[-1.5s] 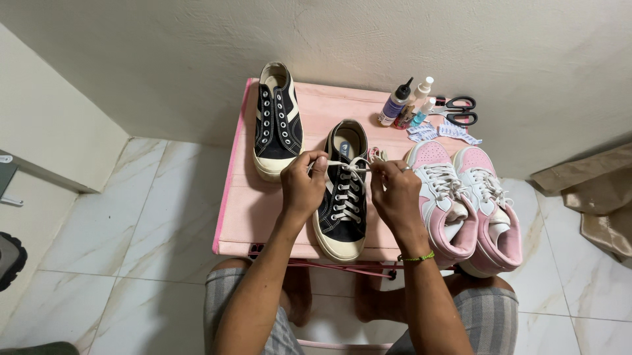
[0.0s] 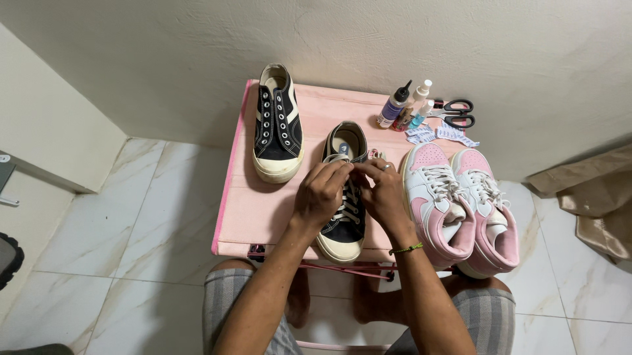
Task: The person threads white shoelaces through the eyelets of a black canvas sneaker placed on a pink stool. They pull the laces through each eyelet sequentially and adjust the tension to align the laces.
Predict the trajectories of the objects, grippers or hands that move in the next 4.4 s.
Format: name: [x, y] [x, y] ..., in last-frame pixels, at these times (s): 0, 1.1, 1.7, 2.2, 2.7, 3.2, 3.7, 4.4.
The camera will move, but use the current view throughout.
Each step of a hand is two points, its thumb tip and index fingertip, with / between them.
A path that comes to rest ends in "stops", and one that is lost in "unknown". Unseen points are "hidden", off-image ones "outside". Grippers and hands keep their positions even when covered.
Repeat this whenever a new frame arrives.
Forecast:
left hand: [348, 172]/[353, 165] [339, 170]/[351, 151] [338, 173]/[342, 156] [335, 168]/[343, 158] [336, 168]/[331, 170] [342, 178]/[339, 172] [336, 163]/[334, 161] [358, 184]/[354, 180]
right hand: [355, 174]/[350, 169] [353, 169]/[353, 168] [353, 169]/[351, 168] [356, 175]/[355, 172] [361, 169]/[361, 169] [372, 164]/[384, 150] [360, 181]/[365, 161] [366, 172]/[361, 162]

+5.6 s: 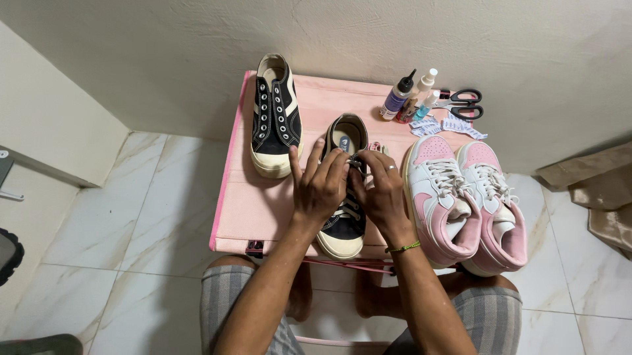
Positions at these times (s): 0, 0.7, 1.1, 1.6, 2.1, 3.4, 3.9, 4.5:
left hand: [350, 164]/[346, 154] [343, 165]/[341, 163] [340, 158]/[337, 154] [346, 163]/[343, 162] [332, 150]/[340, 156] [329, 150]/[330, 151] [347, 164]/[339, 159] [322, 151]/[322, 163]
right hand: [354, 168]/[360, 156] [360, 167]/[359, 163] [363, 158]/[359, 156] [355, 164]/[356, 154] [360, 166]/[370, 170] [350, 175]/[351, 170] [381, 177]/[369, 168] [381, 157]/[386, 158]

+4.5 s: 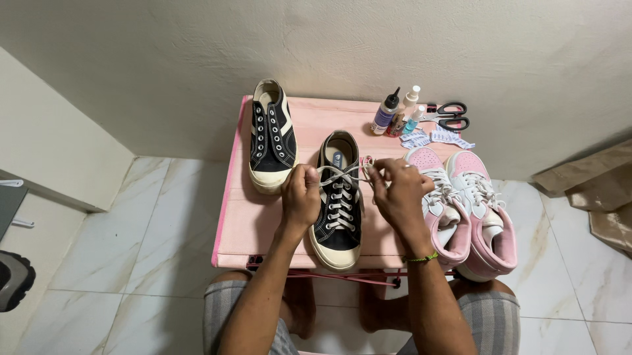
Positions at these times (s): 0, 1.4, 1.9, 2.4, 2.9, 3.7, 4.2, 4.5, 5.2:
white shoelace: [341, 182] [339, 189] [340, 195] [344, 198] [341, 194] [336, 195] [339, 193] stops
left hand: [314, 167]/[315, 177] [324, 174]/[319, 168] [328, 178]/[327, 174] [340, 182]/[341, 165] [336, 175]/[333, 161] stops
right hand: [370, 170]/[375, 170] [359, 182]/[363, 184] [357, 181]/[355, 174] [347, 186]/[343, 179] [346, 184]/[346, 180] [344, 180]/[338, 175] [348, 189]/[350, 186] [349, 187]/[344, 183] [349, 183]/[346, 179]

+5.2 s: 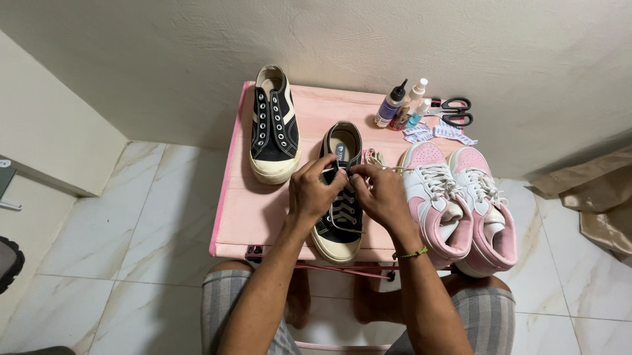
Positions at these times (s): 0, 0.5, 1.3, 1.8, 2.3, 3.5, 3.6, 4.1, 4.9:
left hand: [341, 171]/[336, 156] [342, 174]/[337, 157] [340, 171]/[336, 155] [340, 172]/[336, 155] [343, 173]/[335, 155] [349, 183]/[332, 173] [349, 184]/[332, 175] [345, 183]/[330, 173] [344, 181]/[330, 173]

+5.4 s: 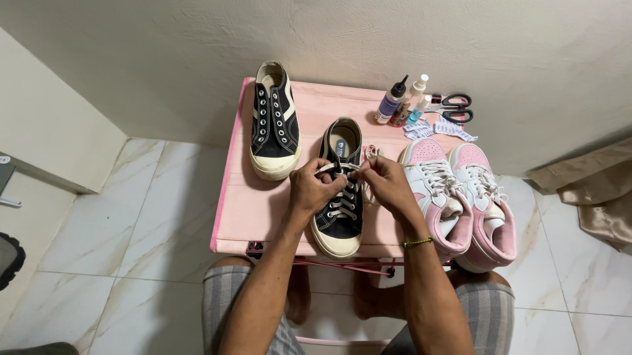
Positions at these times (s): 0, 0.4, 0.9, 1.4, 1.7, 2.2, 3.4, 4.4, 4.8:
left hand: [344, 179]/[332, 170] [343, 179]/[331, 170] [345, 178]/[332, 172] [342, 175]/[345, 163] [342, 175]/[345, 167] [341, 174]/[343, 170] [351, 169]/[347, 172] [342, 169]/[340, 175] [340, 170]/[338, 175]
right hand: [358, 172]/[353, 171] [345, 172]/[351, 165] [365, 167]/[360, 172] [354, 180]/[360, 165] [353, 181]/[346, 160] [347, 180]/[358, 180] stops

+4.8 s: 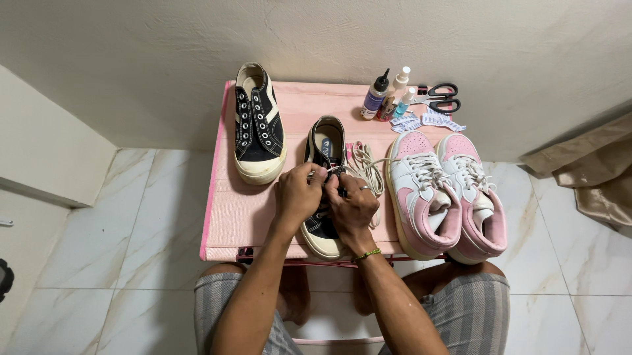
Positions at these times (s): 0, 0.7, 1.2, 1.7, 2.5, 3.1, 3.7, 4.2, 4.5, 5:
left hand: [323, 169]/[322, 173] [329, 167]/[325, 160] [332, 167]/[328, 168] [321, 164]/[326, 159] [324, 166]/[325, 168] [326, 168]/[329, 167] [336, 165]/[329, 158] [331, 168]/[328, 172] [338, 166]/[329, 164] [331, 166]/[330, 168]

